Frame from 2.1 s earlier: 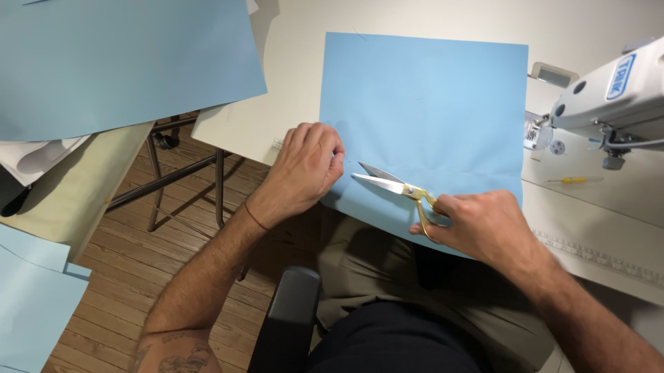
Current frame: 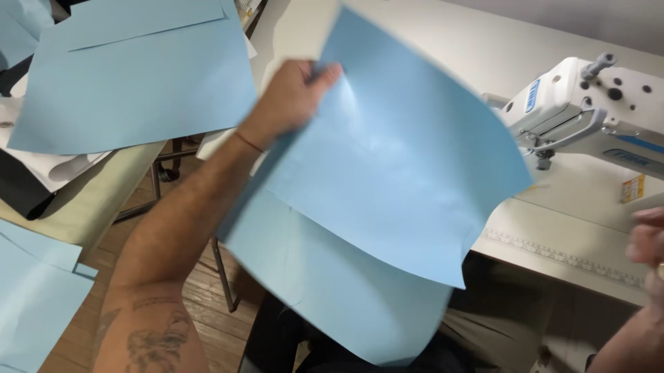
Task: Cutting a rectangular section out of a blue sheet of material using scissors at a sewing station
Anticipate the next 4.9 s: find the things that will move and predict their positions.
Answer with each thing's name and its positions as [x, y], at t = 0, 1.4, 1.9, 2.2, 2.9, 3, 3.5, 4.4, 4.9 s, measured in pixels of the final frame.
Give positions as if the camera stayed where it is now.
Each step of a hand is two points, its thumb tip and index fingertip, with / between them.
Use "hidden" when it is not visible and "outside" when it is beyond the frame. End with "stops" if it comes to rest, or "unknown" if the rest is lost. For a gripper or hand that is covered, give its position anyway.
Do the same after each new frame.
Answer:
gold-handled scissors: hidden [397, 150] [396, 154] [362, 184] [367, 166] [372, 161] [388, 132] [379, 142] [351, 177]
blue sheet with sewn pocket: [379, 192] [393, 162] stops
left hand: [341, 70]/[316, 96] [342, 151]/[327, 149] [325, 131]/[320, 132] [324, 130]/[318, 131] [310, 128]/[311, 132] [297, 126]/[300, 128] [219, 195]/[205, 182] [290, 168]/[288, 172] [288, 177]/[288, 180]
right hand: [654, 227]/[631, 213] [393, 181]/[404, 187] [394, 182]/[409, 196] [385, 178]/[382, 225] [383, 168]/[382, 205] [387, 162]/[382, 197] [401, 147]/[376, 169] [386, 163]/[373, 177] [370, 203]/[387, 192]

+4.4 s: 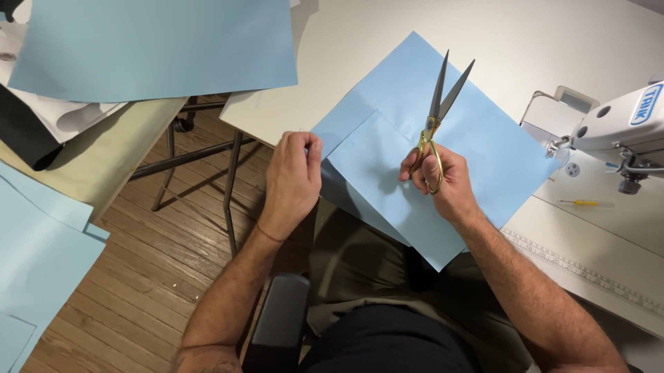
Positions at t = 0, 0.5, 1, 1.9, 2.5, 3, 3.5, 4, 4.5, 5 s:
gold-handled scissors: [430, 130] [391, 165] [366, 175] [416, 69] [500, 135] [491, 112] [485, 97] [483, 126] stops
blue sheet with sewn pocket: [425, 152] [425, 152] [425, 152] [380, 130] [348, 233] outside outside [3, 302] stops
large blue sheet: [158, 46] [158, 46] [158, 46] [158, 46] [158, 46] [158, 46] [158, 46] [153, 28] [214, 98] [354, 120]
small blue rectangular piece: outside outside outside outside outside outside outside outside [190, 15] [370, 66]
left hand: [319, 143]/[316, 147] [316, 154]/[315, 157] [320, 154]/[320, 156] [303, 200]/[310, 198] [269, 269]/[284, 265] outside outside [182, 101]/[185, 73] [278, 146]/[279, 134] [356, 183]/[339, 159]
right hand: [429, 152]/[408, 165] [400, 193]/[422, 184] [387, 204]/[405, 193] [396, 89]/[395, 109] [487, 162]/[499, 171] unknown

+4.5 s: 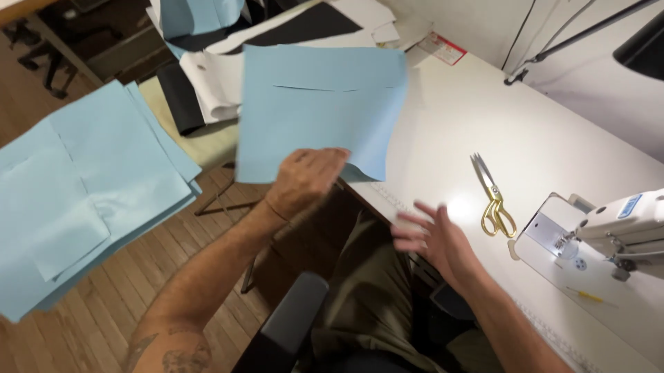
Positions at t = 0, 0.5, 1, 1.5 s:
large blue sheet: [320, 116] [397, 164] [395, 163] [385, 158]
small blue rectangular piece: [332, 69] [417, 127] [416, 127] [427, 132]
left hand: [341, 161]/[344, 155] [385, 210]/[377, 193] [418, 153]/[408, 126] [437, 150]/[427, 152]
right hand: [444, 208]/[413, 203] [404, 252]/[420, 225] [403, 256]/[428, 222] [398, 262]/[413, 218]

